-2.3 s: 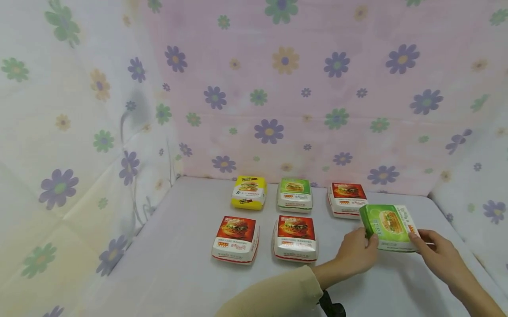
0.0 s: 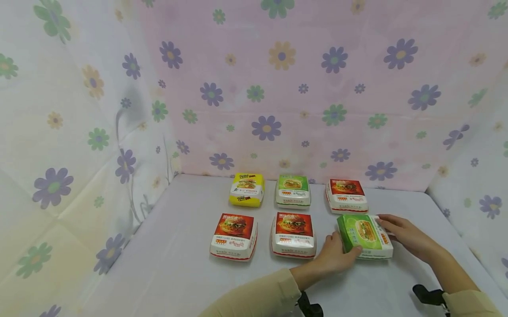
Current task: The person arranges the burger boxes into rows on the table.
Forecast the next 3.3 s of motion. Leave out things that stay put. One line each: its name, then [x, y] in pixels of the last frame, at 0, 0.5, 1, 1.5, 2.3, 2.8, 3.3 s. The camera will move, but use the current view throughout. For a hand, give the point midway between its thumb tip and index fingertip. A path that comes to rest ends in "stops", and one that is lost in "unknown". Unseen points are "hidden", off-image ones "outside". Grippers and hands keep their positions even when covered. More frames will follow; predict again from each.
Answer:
left hand: [345, 241] [343, 239] [340, 232] [340, 243] [342, 242] [343, 237] unknown
right hand: [372, 219] [375, 222] [385, 238] [379, 227] [375, 231] [379, 237] unknown

